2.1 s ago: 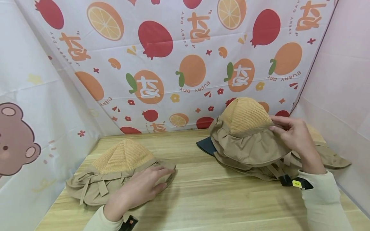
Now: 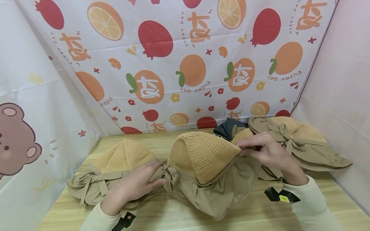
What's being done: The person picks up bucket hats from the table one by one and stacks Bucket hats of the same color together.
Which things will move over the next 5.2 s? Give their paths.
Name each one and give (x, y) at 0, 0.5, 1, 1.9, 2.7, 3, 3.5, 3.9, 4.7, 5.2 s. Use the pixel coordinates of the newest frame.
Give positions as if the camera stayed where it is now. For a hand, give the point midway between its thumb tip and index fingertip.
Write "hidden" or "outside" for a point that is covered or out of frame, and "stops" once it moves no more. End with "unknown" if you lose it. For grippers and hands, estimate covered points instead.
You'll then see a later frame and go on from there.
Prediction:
khaki bucket hat with straw crown: (208, 172) (204, 175) (202, 175) (193, 165) (182, 170) (173, 168) (155, 160) (148, 157) (138, 155) (128, 152)
left hand: (157, 170) (156, 174) (152, 172) (145, 165) (135, 166) (126, 161) (108, 154) (98, 150) (86, 149) (77, 144)
right hand: (229, 151) (227, 152) (224, 149) (221, 149) (210, 162) (203, 160) (188, 154) (177, 148) (171, 146) (159, 144)

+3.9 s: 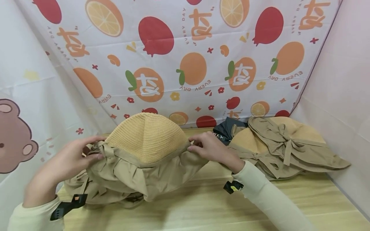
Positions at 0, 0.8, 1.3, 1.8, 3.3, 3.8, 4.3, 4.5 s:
khaki bucket hat with straw crown: (147, 156) (136, 154) (124, 151) (117, 155) (119, 164) (123, 164) stops
left hand: (96, 149) (84, 148) (74, 142) (66, 144) (72, 160) (74, 163) stops
right hand: (177, 147) (170, 145) (159, 143) (149, 148) (147, 158) stops

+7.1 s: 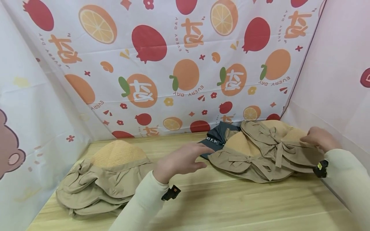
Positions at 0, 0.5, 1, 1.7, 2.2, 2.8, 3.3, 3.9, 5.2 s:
khaki bucket hat with straw crown and bow: (283, 142) (284, 143) (284, 143) (285, 141) (282, 135) (262, 139) (244, 148) (230, 149) (184, 142)
left hand: (201, 161) (199, 164) (195, 165) (193, 164) (192, 163) (202, 157) (199, 153) (185, 152) (136, 142)

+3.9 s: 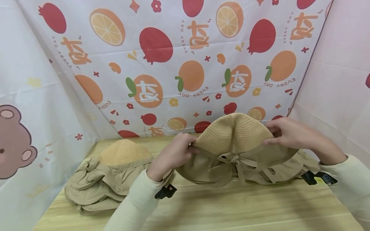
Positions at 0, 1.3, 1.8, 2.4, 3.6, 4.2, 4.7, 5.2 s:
khaki bucket hat with straw crown and bow: (235, 149) (189, 141) (167, 147) (144, 150) (117, 164) (113, 164) (111, 165) (118, 169)
left hand: (190, 152) (143, 141) (121, 144) (97, 145) (69, 152) (55, 153) (52, 157) (65, 166)
right hand: (251, 142) (220, 141) (197, 141) (178, 143) (154, 150) (150, 151) (147, 154) (151, 158)

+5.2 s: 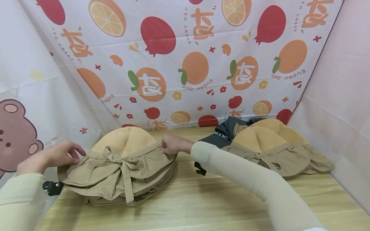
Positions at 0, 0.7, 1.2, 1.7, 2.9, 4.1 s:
khaki bucket hat with straw crown and bow: (121, 162) (128, 161) (129, 163) stops
left hand: (70, 159) (117, 152) (119, 154) (119, 154) (111, 161) (112, 160)
right hand: (154, 153) (138, 159) (139, 160) (140, 161) (140, 162) (143, 158)

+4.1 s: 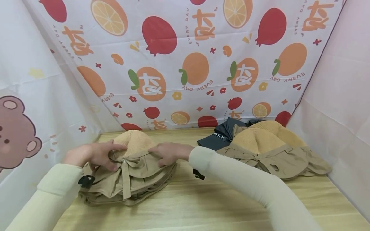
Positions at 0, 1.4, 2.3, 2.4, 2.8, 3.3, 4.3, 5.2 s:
khaki bucket hat with straw crown and bow: (261, 151) (261, 151) (261, 151) (261, 151) (261, 151) (261, 151) (263, 159) (251, 156)
left hand: (110, 159) (184, 179) (195, 186) (199, 191) (203, 200) (201, 199) (195, 194) (192, 187)
right hand: (142, 158) (195, 150) (236, 140) (243, 139) (262, 142) (269, 147) (276, 150) (267, 149)

